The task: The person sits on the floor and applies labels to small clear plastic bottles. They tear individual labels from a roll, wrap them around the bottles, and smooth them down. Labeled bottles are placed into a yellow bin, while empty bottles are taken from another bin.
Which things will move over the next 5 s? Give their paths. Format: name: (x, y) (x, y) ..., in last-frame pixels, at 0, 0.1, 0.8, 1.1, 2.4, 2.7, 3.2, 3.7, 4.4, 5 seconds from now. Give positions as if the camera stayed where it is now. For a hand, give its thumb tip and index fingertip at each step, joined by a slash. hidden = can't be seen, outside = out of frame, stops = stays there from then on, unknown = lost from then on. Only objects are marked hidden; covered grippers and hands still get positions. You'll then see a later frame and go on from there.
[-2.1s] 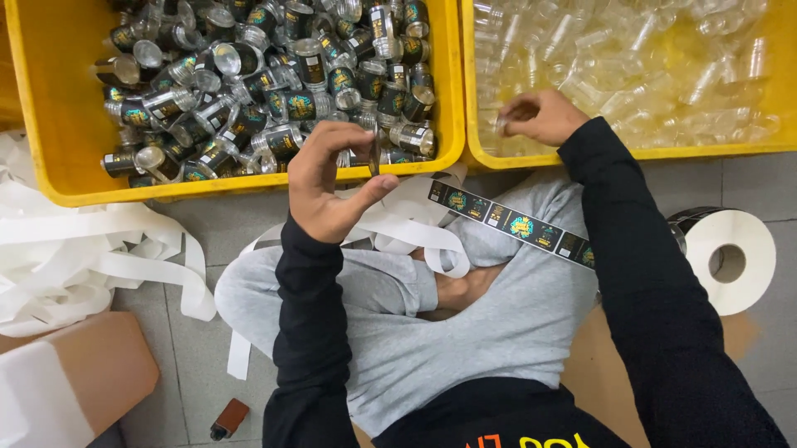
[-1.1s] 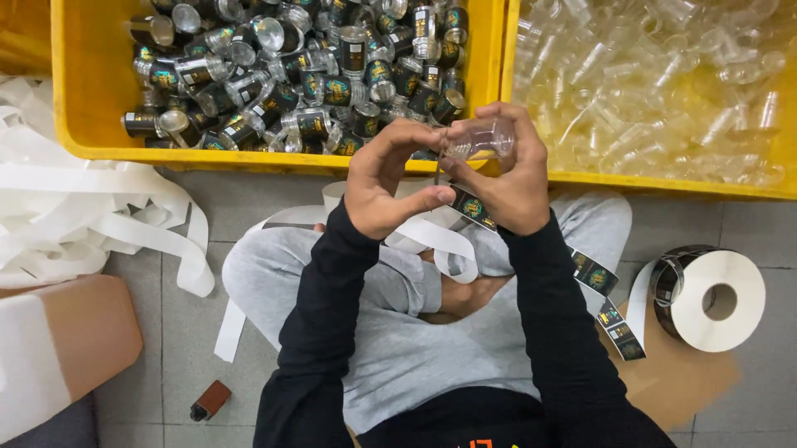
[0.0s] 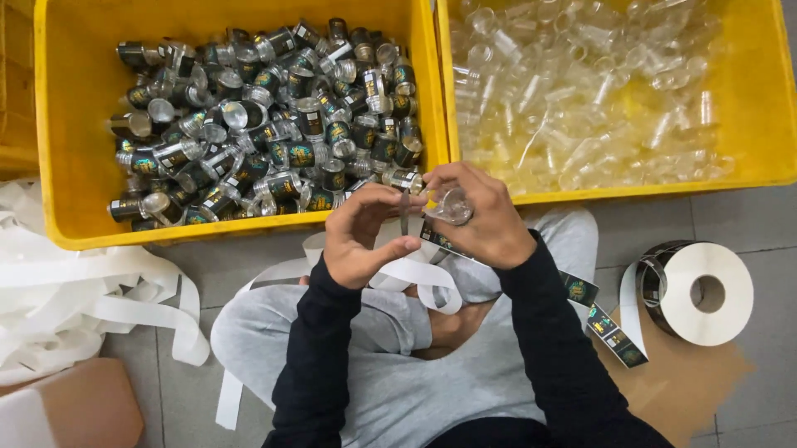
small clear plastic bottle: (450, 204) (455, 203) (456, 192) (449, 198) (445, 210) (450, 220) (478, 192) (454, 186) (451, 213) (459, 213)
black printed sticker label: (405, 213) (405, 216) (404, 218) (421, 215) (404, 220) (424, 233) (419, 215) (425, 200) (431, 220) (423, 239)
left hand: (421, 243)/(404, 200) (422, 246)/(404, 202) (422, 239)/(404, 202) (429, 238)/(416, 206) (423, 247)/(397, 208) (435, 264)/(413, 219) (431, 248)/(406, 208) (441, 228)/(412, 201) (440, 247)/(418, 217) (431, 278)/(407, 229)
right hand: (431, 217)/(429, 188) (424, 218)/(434, 192) (437, 229)/(453, 149) (439, 237)/(442, 160) (453, 248)/(487, 200) (453, 259)/(457, 165) (447, 226)/(484, 195) (459, 206)/(457, 188) (448, 265)/(451, 170) (458, 268)/(468, 176)

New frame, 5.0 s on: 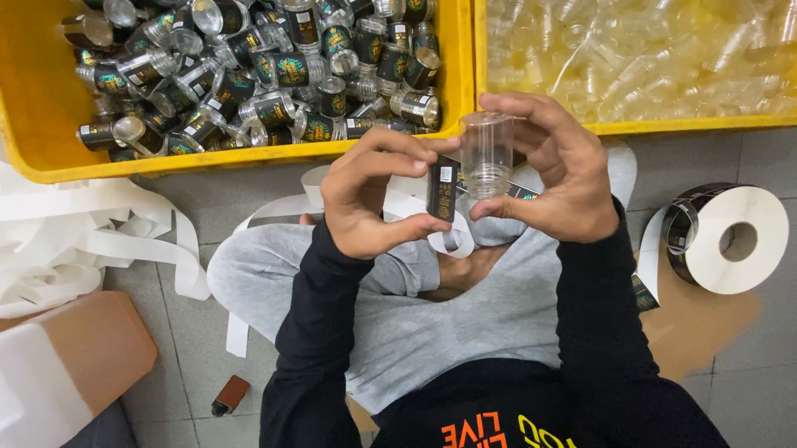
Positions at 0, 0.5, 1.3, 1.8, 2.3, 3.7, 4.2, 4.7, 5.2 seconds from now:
small clear plastic bottle: (486, 154) (490, 177) (485, 185) (484, 183) (484, 183) (485, 183) (484, 185) (475, 192) (457, 214)
black printed sticker label: (442, 188) (443, 182) (448, 184) (448, 184) (448, 182) (449, 182) (450, 185) (452, 193) (439, 217)
left hand: (448, 233)/(423, 175) (445, 213)/(426, 176) (445, 217)/(452, 189) (445, 213)/(450, 190) (446, 214)/(449, 188) (446, 212)/(450, 189) (449, 214)/(452, 188) (453, 253)/(432, 169) (441, 209)/(441, 187)
right hand: (478, 219)/(504, 106) (481, 224)/(497, 123) (487, 237)/(498, 138) (489, 237)/(499, 137) (486, 235)/(499, 136) (489, 236)/(501, 139) (486, 239)/(499, 142) (485, 248)/(491, 155) (472, 262)/(460, 172)

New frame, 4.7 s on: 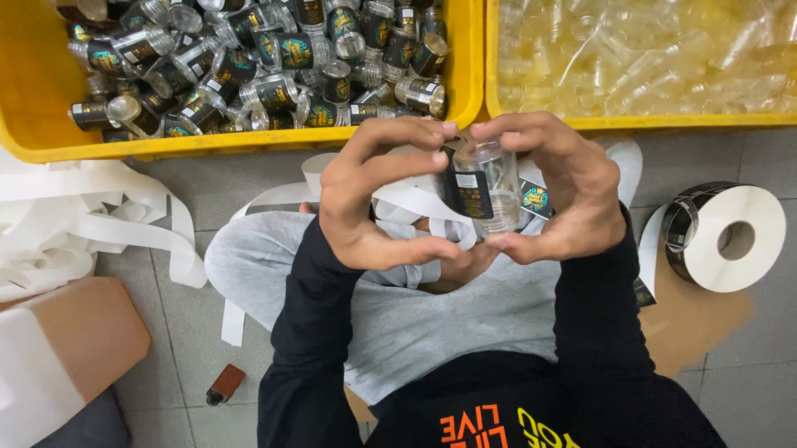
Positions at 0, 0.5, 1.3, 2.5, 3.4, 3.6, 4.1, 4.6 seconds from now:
small clear plastic bottle: (487, 187) (468, 208) (470, 205) (467, 201) (461, 168) (454, 161) (458, 161) (455, 168)
black printed sticker label: (463, 187) (448, 211) (450, 208) (447, 205) (443, 176) stops
left hand: (463, 249)/(445, 162) (452, 203)/(453, 180) (454, 188)/(455, 174) (449, 179)/(446, 176) (442, 167)/(436, 138) (441, 164)/(432, 133) (459, 181)/(436, 138) (446, 179)/(436, 143)
right hand: (493, 244)/(506, 148) (479, 258)/(473, 165) (483, 256)/(479, 165) (477, 253)/(469, 160) (478, 226)/(491, 122) (471, 220)/(499, 113) (483, 199)/(490, 132) (482, 202)/(479, 145)

